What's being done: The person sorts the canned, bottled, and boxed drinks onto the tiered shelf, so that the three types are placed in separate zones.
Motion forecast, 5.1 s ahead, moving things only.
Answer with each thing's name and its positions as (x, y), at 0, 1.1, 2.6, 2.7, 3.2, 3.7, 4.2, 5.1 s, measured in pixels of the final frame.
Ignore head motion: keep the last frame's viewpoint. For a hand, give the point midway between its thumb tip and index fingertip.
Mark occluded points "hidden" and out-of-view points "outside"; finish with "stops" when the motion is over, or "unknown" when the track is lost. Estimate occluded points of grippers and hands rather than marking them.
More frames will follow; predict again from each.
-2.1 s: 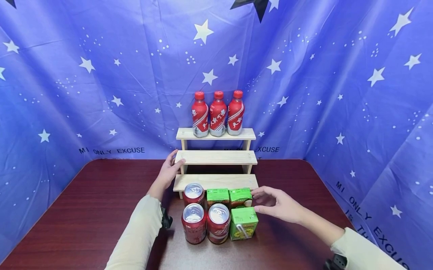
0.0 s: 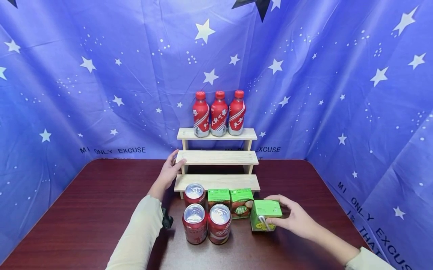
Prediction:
green drink carton with yellow flowers and straw: (265, 215) (272, 181) (235, 158) (232, 158) (221, 151) (212, 150) (205, 147) (204, 145)
right hand: (269, 212) (277, 176) (238, 152) (236, 151) (224, 144) (214, 142) (207, 139) (207, 137)

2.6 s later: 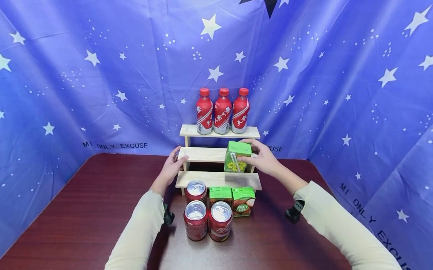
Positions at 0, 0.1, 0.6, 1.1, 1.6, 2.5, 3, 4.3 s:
green drink carton with yellow flowers and straw: (237, 157) (235, 156) (224, 149) (214, 148) (208, 144) (207, 143) stops
right hand: (241, 150) (239, 149) (228, 142) (217, 140) (210, 136) (210, 135) (210, 132) (216, 134)

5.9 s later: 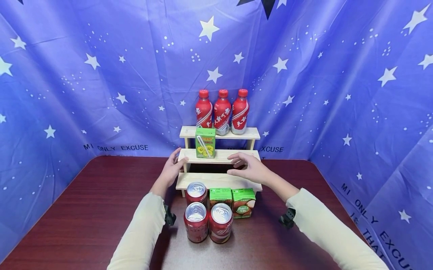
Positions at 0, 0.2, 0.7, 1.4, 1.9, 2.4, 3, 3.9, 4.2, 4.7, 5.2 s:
green drink carton with red fruit picture: (244, 203) (244, 203) (244, 203) (244, 203) (243, 203) (243, 203) (246, 198) (254, 183) (254, 176) (250, 164) (245, 156)
right hand: (231, 166) (234, 172) (245, 185) (251, 197) (251, 198) (251, 196) (255, 192) (265, 176) (265, 169) (261, 157) (255, 148)

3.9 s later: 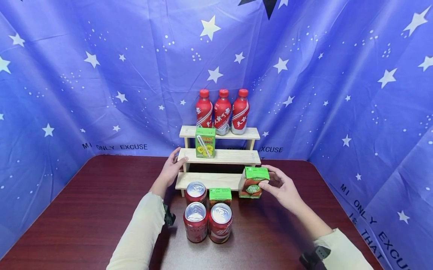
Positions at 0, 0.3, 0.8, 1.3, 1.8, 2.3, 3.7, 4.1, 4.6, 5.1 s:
green drink carton with red fruit picture: (254, 183) (254, 176) (251, 164) (245, 156) (237, 149) (233, 145) (228, 143) stops
right hand: (265, 176) (265, 169) (261, 157) (255, 148) (248, 141) (243, 137) (237, 133) stops

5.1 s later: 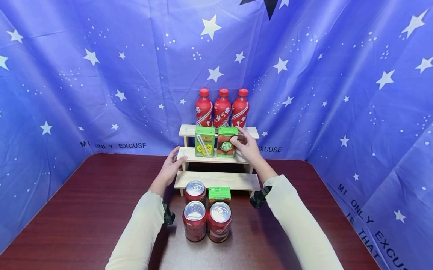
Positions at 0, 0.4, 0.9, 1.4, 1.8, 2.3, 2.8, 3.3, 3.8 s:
right hand: (237, 132) (237, 132) (240, 140) (242, 152) (240, 166) (235, 185) (229, 195) stops

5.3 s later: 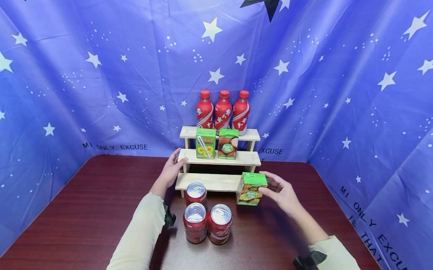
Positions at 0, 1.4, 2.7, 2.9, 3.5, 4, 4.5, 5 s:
green drink carton with golden brown picture: (252, 189) (266, 154) (254, 145) (252, 145) (250, 144) stops
right hand: (264, 182) (279, 146) (265, 135) (263, 135) (261, 134) (259, 135) (262, 142) (259, 156)

